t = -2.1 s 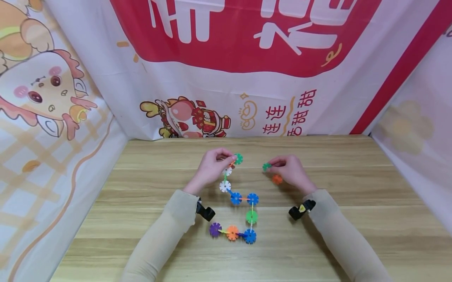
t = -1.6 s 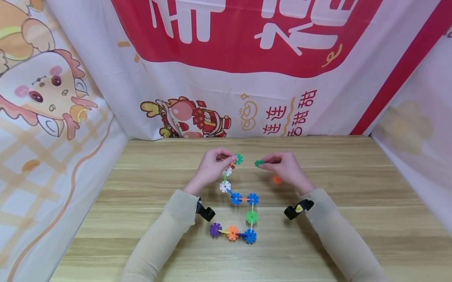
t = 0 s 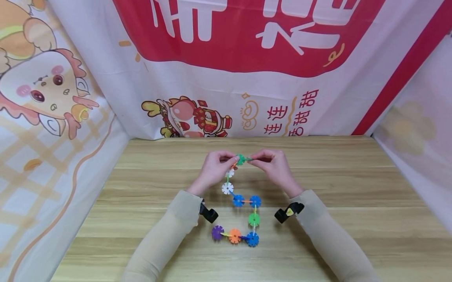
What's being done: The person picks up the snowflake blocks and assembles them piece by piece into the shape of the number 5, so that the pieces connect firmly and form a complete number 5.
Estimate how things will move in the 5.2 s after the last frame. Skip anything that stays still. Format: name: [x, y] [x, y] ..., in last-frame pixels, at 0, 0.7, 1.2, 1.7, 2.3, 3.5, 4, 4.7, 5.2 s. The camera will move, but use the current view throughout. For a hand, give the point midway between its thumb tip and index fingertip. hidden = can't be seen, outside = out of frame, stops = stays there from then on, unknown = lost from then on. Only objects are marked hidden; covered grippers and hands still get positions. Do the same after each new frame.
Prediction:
orange snowflake block: [279, 180] [279, 180] [279, 180] [278, 179] [277, 179] [258, 157] [254, 158] stops
right hand: [246, 160] [249, 157] [274, 170] [275, 177] [274, 179] [256, 156] [252, 157] stops

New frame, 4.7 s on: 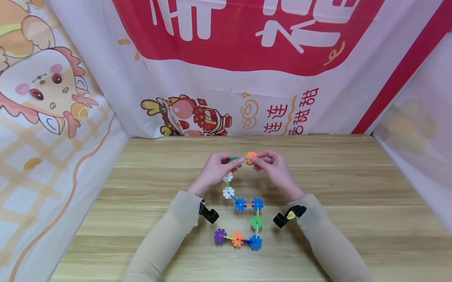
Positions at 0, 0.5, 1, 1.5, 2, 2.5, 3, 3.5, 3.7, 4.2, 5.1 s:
multicolored snowflake block assembly: [249, 204] [252, 206] [253, 206] [252, 202] [250, 192] [246, 184] [246, 186] [245, 187] [244, 185] [244, 172] [254, 168]
green snowflake block: [242, 160] [243, 160] [244, 159] [245, 159] [246, 149] [242, 144] [240, 151] [239, 156] [239, 157] [241, 169] [247, 193]
orange snowflake block: [251, 157] [252, 158] [253, 159] [252, 156] [253, 146] [247, 143] [247, 150] [245, 155] [244, 157] [248, 169] [254, 193]
left hand: [239, 161] [241, 162] [241, 163] [239, 156] [233, 148] [229, 144] [229, 150] [228, 153] [227, 155] [226, 162] [228, 180]
right hand: [249, 157] [250, 156] [250, 159] [250, 156] [252, 150] [249, 193] [246, 217] [245, 211] [247, 204] [253, 165] [259, 132]

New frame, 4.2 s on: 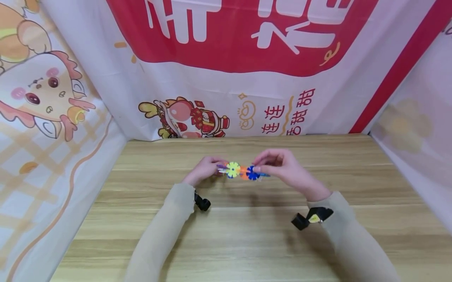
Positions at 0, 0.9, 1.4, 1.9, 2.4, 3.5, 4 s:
multicolored snowflake block assembly: [242, 173] [251, 169] [247, 168] [237, 165] [236, 166] [233, 165] [237, 173]
green snowflake block: [239, 170] [245, 194] [245, 195] [236, 195] [233, 194] [238, 200] [239, 214]
orange snowflake block: [245, 170] [252, 194] [253, 196] [236, 203] [227, 199] [231, 202] [231, 214]
left hand: [224, 164] [226, 181] [219, 154] [228, 142] [222, 142] [213, 134] [223, 143]
right hand: [251, 166] [255, 133] [252, 135] [242, 137] [235, 142] [248, 168] [253, 182]

